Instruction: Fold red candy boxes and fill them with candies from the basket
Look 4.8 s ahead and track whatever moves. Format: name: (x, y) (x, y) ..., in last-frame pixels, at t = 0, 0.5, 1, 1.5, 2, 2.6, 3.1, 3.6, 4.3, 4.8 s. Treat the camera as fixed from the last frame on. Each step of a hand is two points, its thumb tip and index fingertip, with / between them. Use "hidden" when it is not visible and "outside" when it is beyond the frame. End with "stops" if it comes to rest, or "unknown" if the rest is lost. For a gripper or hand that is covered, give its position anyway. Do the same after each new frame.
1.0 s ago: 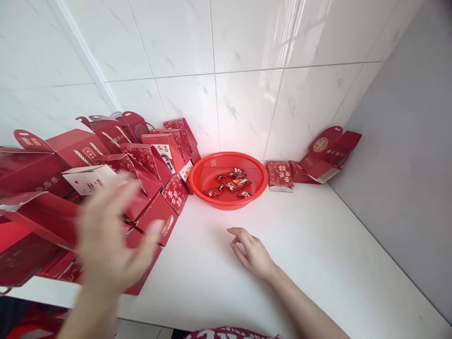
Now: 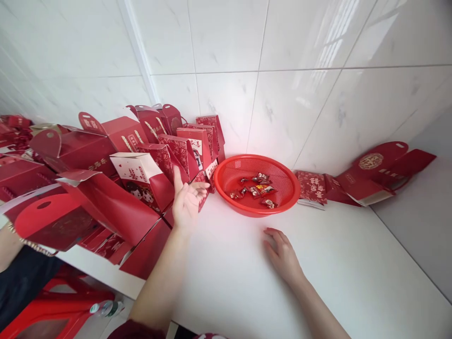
red candy box with white interior: (364, 188) (364, 188) (364, 188) (365, 178) (365, 180) (389, 198) (290, 254) (282, 253) (274, 242) (268, 234)
left hand: (189, 184)/(183, 167) (274, 261)/(284, 256) (267, 243)/(271, 225) (267, 240)/(271, 224) (267, 240)/(271, 224) (267, 242)/(271, 227) (249, 225)/(256, 213) (257, 252)/(255, 257) (248, 237)/(251, 249) (263, 257)/(253, 250)
right hand: (268, 240)/(265, 232) (300, 221)/(297, 212) (330, 186)/(336, 187) (358, 187)/(369, 190) (361, 190)/(371, 192) (419, 185)/(416, 183) (303, 239)/(304, 251) (298, 248)/(288, 239) (284, 264)/(273, 250) (280, 255)/(279, 256)

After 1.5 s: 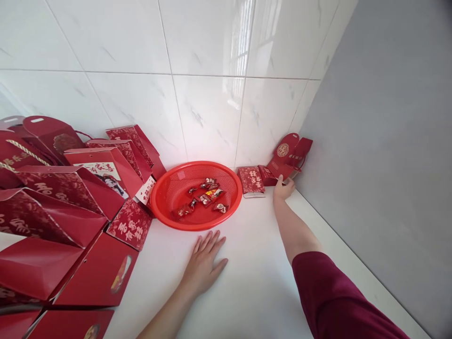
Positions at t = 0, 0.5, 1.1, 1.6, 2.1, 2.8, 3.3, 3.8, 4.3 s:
red candy box with white interior: (284, 170) (284, 173) (297, 193) (233, 304) (223, 309) (220, 281) (214, 271) (220, 284) (222, 286)
left hand: (225, 259)/(226, 238) (226, 260)/(227, 239) (226, 261)/(227, 241) (198, 259)/(205, 239) (210, 294)/(210, 301) (201, 273)/(208, 285) (220, 292)/(209, 285) (226, 302)/(207, 298) (227, 309)/(213, 298)
right hand: (283, 177)/(289, 177) (285, 179)/(291, 178) (311, 173)/(309, 172) (251, 252)/(255, 263) (248, 267)/(238, 258) (241, 289)/(228, 278) (237, 278)/(236, 279) (239, 259)/(237, 260) (235, 260)/(225, 236)

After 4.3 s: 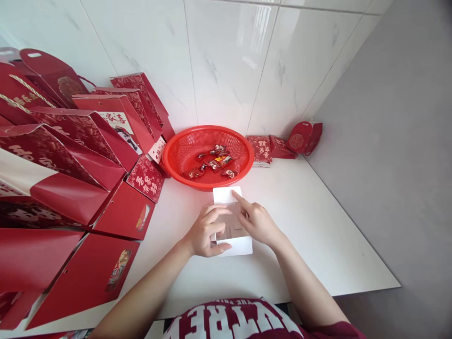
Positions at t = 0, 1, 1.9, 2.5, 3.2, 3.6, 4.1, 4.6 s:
red candy box with white interior: (232, 226) (232, 218) (224, 213) (222, 212) stops
large red and yellow candy packet: (221, 163) (221, 163) (221, 163) (224, 156) (228, 147) (241, 167) (229, 180) (229, 180)
left hand: (231, 246)/(219, 239) (234, 242)/(220, 195) (221, 228)/(209, 190) (220, 232)/(212, 193) (220, 227)/(213, 192) (222, 226)/(215, 191) stops
right hand: (240, 213)/(232, 193) (243, 193)/(230, 206) (266, 171)/(262, 166) (214, 165)/(214, 162) (225, 153)/(222, 147) (239, 157)/(227, 157) (223, 174)/(214, 177) (232, 162)/(217, 172)

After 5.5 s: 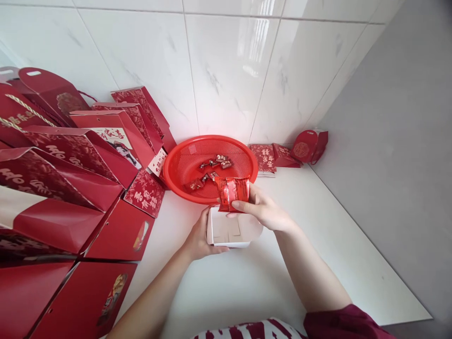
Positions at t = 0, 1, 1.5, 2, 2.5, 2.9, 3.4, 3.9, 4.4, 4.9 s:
large red and yellow candy packet: (232, 194) (221, 230) (231, 232) stops
small red candy with white heart label: (232, 186) (232, 186) (232, 185) (232, 184) (240, 188) (244, 202) (239, 201) (239, 204) (240, 205) (235, 208)
right hand: (233, 202)/(229, 196) (220, 240)/(235, 254) (219, 183)/(222, 190) (219, 181)/(221, 177) (230, 183)/(230, 167) (234, 200)/(232, 189) (231, 209)/(226, 195) (231, 210)/(226, 195) (233, 209)/(225, 201) (231, 226)/(222, 190)

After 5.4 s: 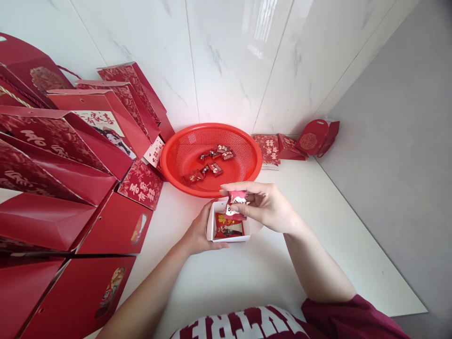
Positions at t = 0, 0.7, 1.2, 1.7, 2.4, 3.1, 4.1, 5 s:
red candy box with white interior: (229, 223) (229, 224) (230, 222) (235, 233) (238, 230) (238, 230) (234, 235) (234, 235)
small red candy with white heart label: (237, 202) (240, 212) (224, 228) stops
small red candy with dark print: (205, 170) (205, 170) (205, 170) (205, 170) (205, 170) (207, 167) (224, 202) (227, 204)
left hand: (229, 248)/(220, 201) (229, 248)/(220, 202) (229, 248)/(219, 200) (226, 256)/(218, 205) (202, 179)/(198, 173) (217, 173)/(213, 175) (225, 211)/(229, 193) (225, 208)/(225, 200)
right hand: (233, 210)/(223, 186) (237, 196)/(223, 195) (237, 192)/(228, 194) (239, 208)/(238, 212) (247, 210)/(244, 207) (246, 210)/(245, 207) (228, 206)/(231, 213) (230, 208)/(226, 213)

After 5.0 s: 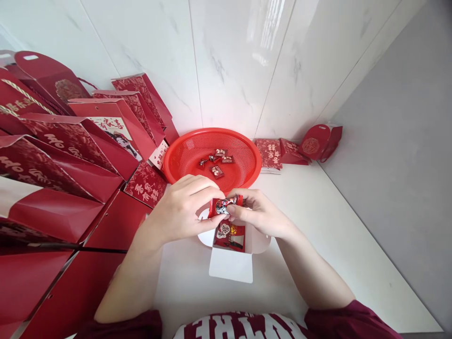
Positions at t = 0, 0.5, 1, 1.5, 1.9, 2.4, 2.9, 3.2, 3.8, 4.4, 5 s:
red candy box with white interior: (231, 236) (231, 236) (231, 236) (231, 236) (231, 236) (224, 242) (223, 266) (223, 265) (217, 234) (217, 230) (217, 234)
small red candy with dark print: (225, 205) (224, 206) (224, 202) (218, 192) stops
left hand: (222, 208)/(222, 201) (219, 208)/(220, 202) (216, 205)/(221, 200) (205, 193)/(212, 187) (196, 250)/(192, 241) (218, 237)/(219, 226) (217, 246)/(221, 224) (215, 235)/(216, 228) (187, 220)/(209, 204) (208, 224)/(211, 206) (208, 224)/(213, 214)
right hand: (226, 208)/(223, 213) (225, 209)/(224, 215) (223, 206)/(221, 196) (237, 185)/(237, 180) (253, 193)/(252, 198) (266, 231)/(252, 210) (244, 263)/(232, 259) (259, 312)/(231, 260) (239, 249)/(226, 246) (236, 246)/(234, 234) (226, 252)/(221, 239)

